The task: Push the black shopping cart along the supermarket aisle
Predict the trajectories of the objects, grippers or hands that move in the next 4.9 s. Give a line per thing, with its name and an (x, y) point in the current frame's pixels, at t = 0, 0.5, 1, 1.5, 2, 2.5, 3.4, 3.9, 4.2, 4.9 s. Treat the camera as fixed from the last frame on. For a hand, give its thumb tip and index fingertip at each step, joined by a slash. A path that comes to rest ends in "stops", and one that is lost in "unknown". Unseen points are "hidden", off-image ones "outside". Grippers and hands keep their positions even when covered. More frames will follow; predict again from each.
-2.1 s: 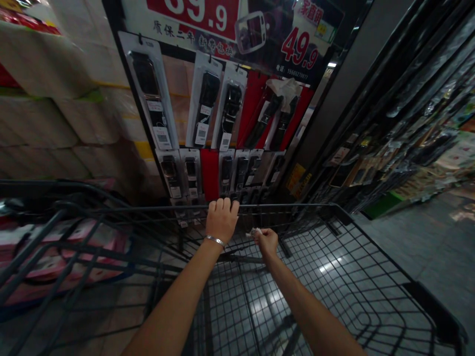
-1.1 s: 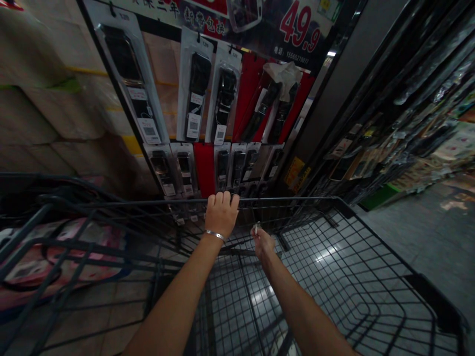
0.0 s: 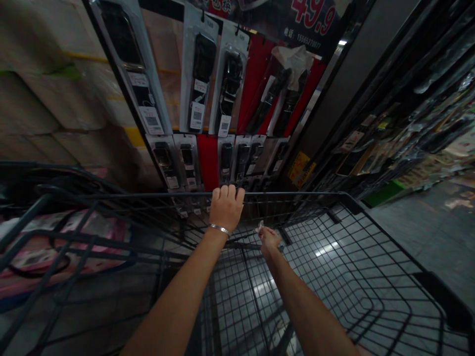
crumpled white tissue: (260, 227) (259, 226) (258, 225) (259, 226) (252, 234) (243, 243) (247, 251) (246, 263) (238, 259) (235, 253)
left hand: (241, 201)/(241, 194) (240, 199)/(240, 194) (241, 198)/(241, 193) (241, 202)/(240, 197) (236, 215)/(234, 206) (228, 229)/(228, 214) (229, 234)/(227, 218) (229, 234)/(227, 218) (220, 241)/(226, 216) (220, 236)/(226, 217)

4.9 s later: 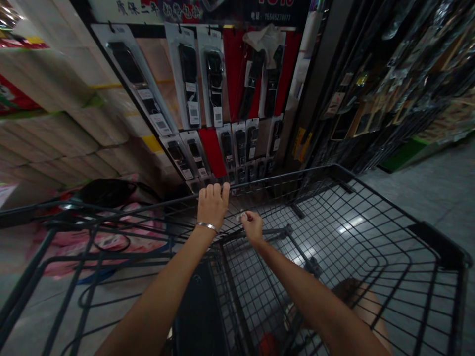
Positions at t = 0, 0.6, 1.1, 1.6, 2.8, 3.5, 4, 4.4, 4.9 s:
crumpled white tissue: (243, 217) (250, 223) (253, 230) (243, 227) (242, 224) (240, 231) (228, 224) (223, 214) (224, 219)
left hand: (224, 200)/(227, 186) (225, 202)/(227, 186) (225, 201)/(227, 185) (224, 199)/(227, 185) (224, 199)/(227, 185) (224, 198)/(228, 185) (209, 211)/(217, 186) (192, 211)/(187, 194) (188, 205)/(186, 200)
right hand: (242, 217)/(241, 219) (249, 223)/(247, 223) (252, 230)/(250, 234) (239, 222)/(241, 225) (241, 223)/(239, 224) (240, 230)/(240, 232) (227, 219)/(231, 221) (222, 213)/(226, 214) (225, 219)/(222, 221)

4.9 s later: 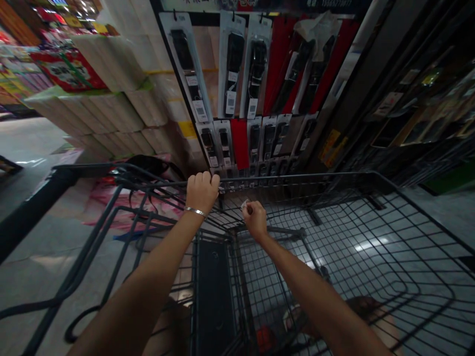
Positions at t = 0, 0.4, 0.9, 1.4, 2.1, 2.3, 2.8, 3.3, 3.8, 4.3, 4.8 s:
crumpled white tissue: (245, 207) (251, 216) (231, 189) (244, 198) (238, 174) (237, 177) (207, 178) (238, 179) (231, 189) (224, 194) (221, 205)
left hand: (216, 187)/(215, 183) (218, 185)/(217, 181) (216, 187)/(217, 181) (215, 187)/(216, 182) (209, 195)/(210, 185) (194, 190)/(192, 189) (191, 186)/(190, 189) stops
right hand: (246, 207)/(243, 208) (252, 216)/(250, 219) (233, 192)/(229, 192) (246, 203)/(242, 205) (244, 180)/(235, 179) (241, 178)/(235, 181) (212, 182)/(205, 177) (243, 182)/(236, 183) (236, 200)/(224, 198) (225, 204)/(219, 203) (225, 212)/(219, 213)

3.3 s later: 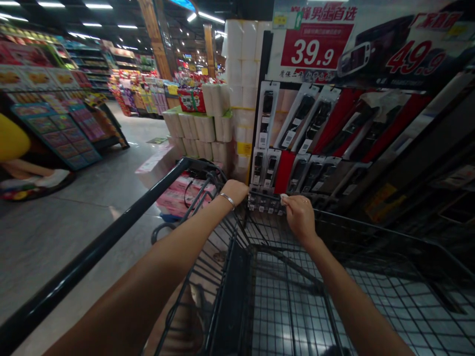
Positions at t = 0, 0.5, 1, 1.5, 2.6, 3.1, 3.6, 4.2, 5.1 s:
crumpled white tissue: (284, 199) (278, 204) (266, 208) (260, 216) (248, 215) (255, 223) (246, 216) hidden hidden
left hand: (247, 193)/(243, 194) (247, 193)/(244, 194) (247, 192)/(245, 195) (248, 192)/(244, 194) (248, 192)/(244, 194) (249, 192)/(245, 194) (248, 192)/(245, 194) (248, 191)/(246, 194) (260, 212)/(265, 204)
right hand: (288, 203)/(280, 202) (279, 215)/(269, 210) (265, 216)/(259, 214) (262, 223)/(257, 222) (249, 219)/(246, 218) (250, 229)/(250, 226) (242, 231)/(240, 230) (245, 229)/(244, 228) (257, 228)/(254, 227)

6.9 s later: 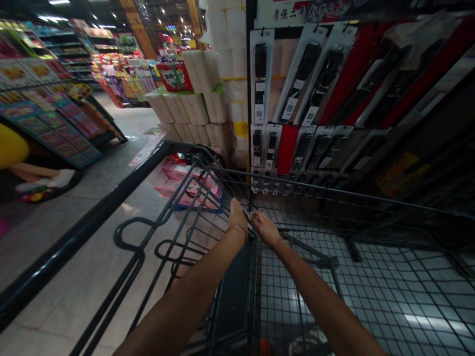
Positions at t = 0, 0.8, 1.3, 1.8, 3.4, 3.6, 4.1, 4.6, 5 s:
crumpled white tissue: (254, 215) (242, 205) (244, 207) (237, 204) (247, 217) (243, 215) (228, 237) (225, 258) (236, 269)
left hand: (242, 219)/(243, 208) (238, 179)/(238, 168) (241, 181)/(239, 174) (242, 181)/(240, 175) (228, 171)/(227, 177) (227, 172)/(227, 177) (222, 217)/(215, 213) (172, 255)/(175, 214) (165, 255)/(164, 213)
right hand: (255, 223)/(250, 221) (244, 210)/(240, 209) (246, 215)/(241, 213) (237, 212)/(233, 211) (250, 223)/(241, 223) (246, 224)/(239, 226) (226, 240)/(220, 232) (227, 261)/(223, 264) (239, 270)/(234, 272)

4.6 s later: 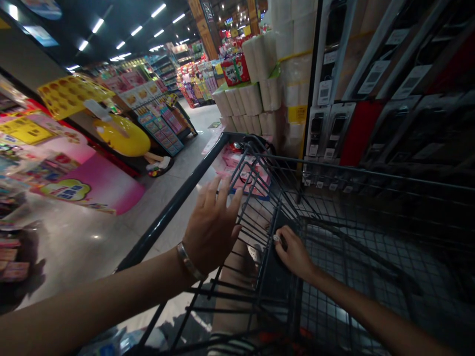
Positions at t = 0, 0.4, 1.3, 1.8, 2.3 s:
crumpled white tissue: (277, 238) (286, 250) (266, 275) (250, 333) (242, 322)
left hand: (239, 223)/(242, 191) (235, 222)/(234, 189) (234, 239)/(234, 205) (236, 237)/(236, 207) (243, 231)/(242, 201)
right hand: (279, 241)/(275, 243) (289, 252)/(284, 252) (268, 281)/(263, 285) (259, 336)/(251, 337) (245, 340)/(237, 334)

